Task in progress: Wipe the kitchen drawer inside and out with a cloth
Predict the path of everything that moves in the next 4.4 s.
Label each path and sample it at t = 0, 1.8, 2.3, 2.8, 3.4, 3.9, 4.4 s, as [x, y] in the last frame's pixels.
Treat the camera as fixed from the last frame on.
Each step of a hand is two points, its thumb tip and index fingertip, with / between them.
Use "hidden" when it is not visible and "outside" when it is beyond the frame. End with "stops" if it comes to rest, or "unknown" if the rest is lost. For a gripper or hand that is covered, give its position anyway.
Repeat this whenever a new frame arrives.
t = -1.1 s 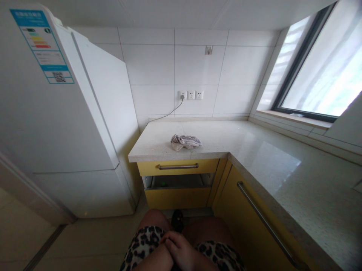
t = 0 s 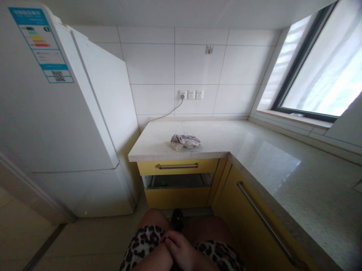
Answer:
left hand: [164, 217]/[163, 228] [171, 217]/[165, 214] [164, 217]/[164, 227] unknown

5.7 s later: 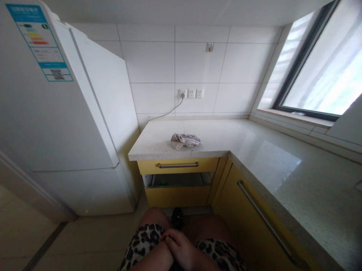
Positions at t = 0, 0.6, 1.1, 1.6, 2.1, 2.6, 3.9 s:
left hand: [171, 215]/[166, 215] [165, 215]/[164, 225] [173, 217]/[167, 214] [175, 218]/[170, 213] [171, 216]/[165, 213] [167, 212]/[162, 223] unknown

